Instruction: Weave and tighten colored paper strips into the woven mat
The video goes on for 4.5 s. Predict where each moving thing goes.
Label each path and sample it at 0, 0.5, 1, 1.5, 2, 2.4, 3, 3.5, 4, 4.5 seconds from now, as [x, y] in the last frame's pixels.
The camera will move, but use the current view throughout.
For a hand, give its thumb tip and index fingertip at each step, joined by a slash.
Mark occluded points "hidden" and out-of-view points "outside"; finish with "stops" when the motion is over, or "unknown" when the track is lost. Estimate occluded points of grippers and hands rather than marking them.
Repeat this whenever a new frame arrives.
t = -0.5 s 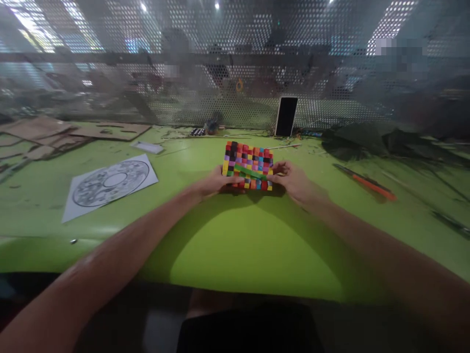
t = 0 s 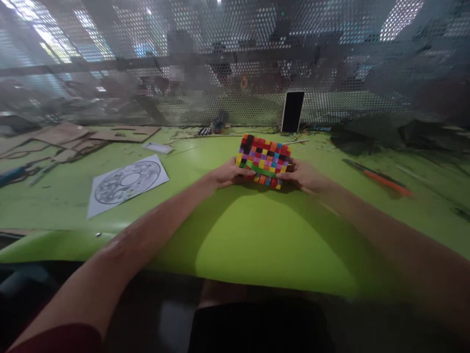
green paper strip: [261, 171] [261, 172] [258, 170] [265, 171] [275, 172] [283, 170] [291, 154] [275, 173] stops
right hand: [275, 175]/[277, 163] [272, 173]/[277, 159] [275, 175]/[273, 168] [271, 171]/[276, 178] [277, 166]/[286, 173] [282, 160]/[283, 172] [286, 163]/[283, 165] [280, 172]/[277, 171] stops

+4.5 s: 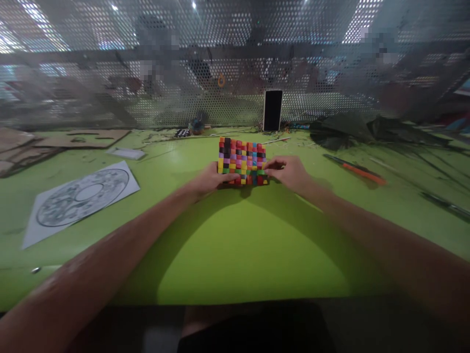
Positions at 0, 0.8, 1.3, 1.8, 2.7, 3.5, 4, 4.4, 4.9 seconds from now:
right hand: [264, 171]/[262, 171] [263, 173]/[261, 174] [265, 165]/[265, 161] [261, 172]/[259, 169] [258, 177]/[257, 176] [258, 173]/[256, 171] [260, 170]/[261, 170] [266, 174]/[265, 172] [266, 176]/[266, 172]

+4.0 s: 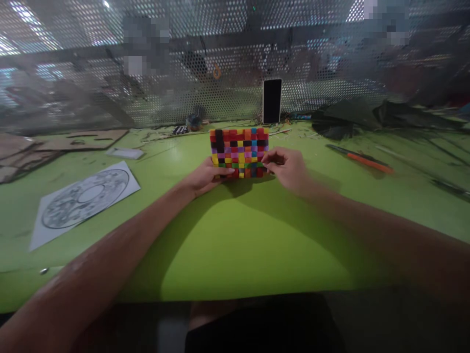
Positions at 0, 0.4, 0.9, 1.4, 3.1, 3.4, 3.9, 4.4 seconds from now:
multicolored woven paper mat: [239, 153] [241, 152] [240, 153] [241, 153] [276, 173] [278, 172] [238, 148] [242, 156]
green paper strip: [260, 165] [262, 165] [261, 165] [262, 165] [276, 131] [272, 139] [264, 153] [256, 162]
left hand: [237, 171]/[236, 159] [237, 170]/[236, 159] [235, 170]/[235, 157] [234, 170]/[235, 158] [254, 179]/[262, 162] [255, 179]/[263, 162] [236, 160]/[232, 156] [236, 157]/[234, 151]
right hand: [261, 164]/[262, 163] [267, 167]/[266, 165] [268, 169]/[268, 165] [269, 171]/[266, 167] [277, 148]/[284, 152] [279, 148]/[284, 147] [271, 150]/[273, 154] [260, 157]/[262, 161]

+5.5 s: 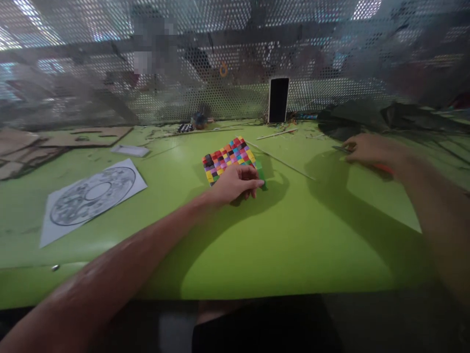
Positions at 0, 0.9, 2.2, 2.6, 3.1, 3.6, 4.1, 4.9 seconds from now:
multicolored woven paper mat: [231, 163] [241, 160] [243, 163] [247, 161] [248, 162] [255, 159] [263, 161] [262, 163]
green paper strip: [261, 176] [267, 178] [266, 187] [266, 187] [266, 187] [267, 186] [267, 182] [266, 179]
orange utility knife: [371, 161] [289, 173] [282, 198] [277, 195] stops
left hand: [265, 183]/[261, 183] [264, 189]/[266, 186] [264, 196]/[264, 194] [264, 195]/[265, 193] [265, 197]/[266, 192] [266, 195]/[267, 191] [268, 193]/[267, 189] [275, 191]/[270, 188]
right hand: [348, 156]/[344, 146] [278, 191]/[273, 197] [279, 198]/[270, 199] [277, 197]/[270, 199] [274, 197]/[273, 196] stops

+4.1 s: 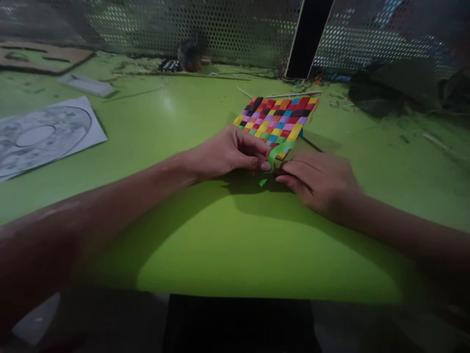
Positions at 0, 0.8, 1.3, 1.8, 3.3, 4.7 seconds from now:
multicolored woven paper mat: [275, 125] [273, 127] [270, 127] [264, 127] [258, 124] [270, 131]
green paper strip: [274, 157] [275, 152] [274, 159] [276, 157] [280, 158] [283, 166]
orange utility knife: [280, 171] [279, 176] [278, 191] [306, 174] [310, 189] [288, 172]
left hand: [273, 171]/[273, 165] [285, 170]/[277, 165] [286, 172]/[275, 168] [285, 163]/[274, 159] [287, 168]/[275, 164] [286, 176]/[280, 174]
right hand: [277, 177]/[277, 175] [277, 179]/[276, 176] [275, 189]/[276, 189] [277, 182]/[274, 184] [306, 185]/[294, 188] [288, 174]/[280, 175]

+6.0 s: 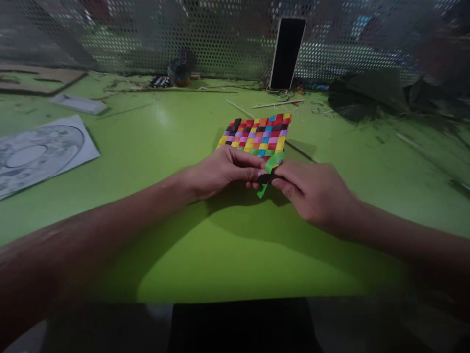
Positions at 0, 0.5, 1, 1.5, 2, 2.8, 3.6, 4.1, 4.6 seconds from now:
multicolored woven paper mat: [254, 138] [254, 139] [254, 138] [253, 138] [246, 135] [246, 137] [244, 136] stops
green paper strip: [270, 169] [270, 168] [269, 169] [269, 167] [268, 165] [270, 162] [269, 160] stops
orange utility knife: [272, 177] [271, 177] [270, 179] [299, 182] [282, 191] [298, 187] [300, 189] [302, 188] [304, 196]
left hand: [271, 178]/[269, 174] [270, 176]/[268, 172] [271, 176]/[270, 171] [272, 173]/[269, 167] [274, 169]/[267, 164] [276, 171]/[269, 163] [273, 167]/[267, 162] [272, 164]/[265, 163] [276, 173]/[263, 169]
right hand: [274, 181]/[271, 181] [273, 181]/[271, 182] [273, 182]/[270, 180] [268, 187]/[270, 189] [268, 195]/[277, 192] [272, 187]/[280, 195] [270, 183]/[277, 189] [274, 185]/[301, 195] [305, 173]/[288, 183]

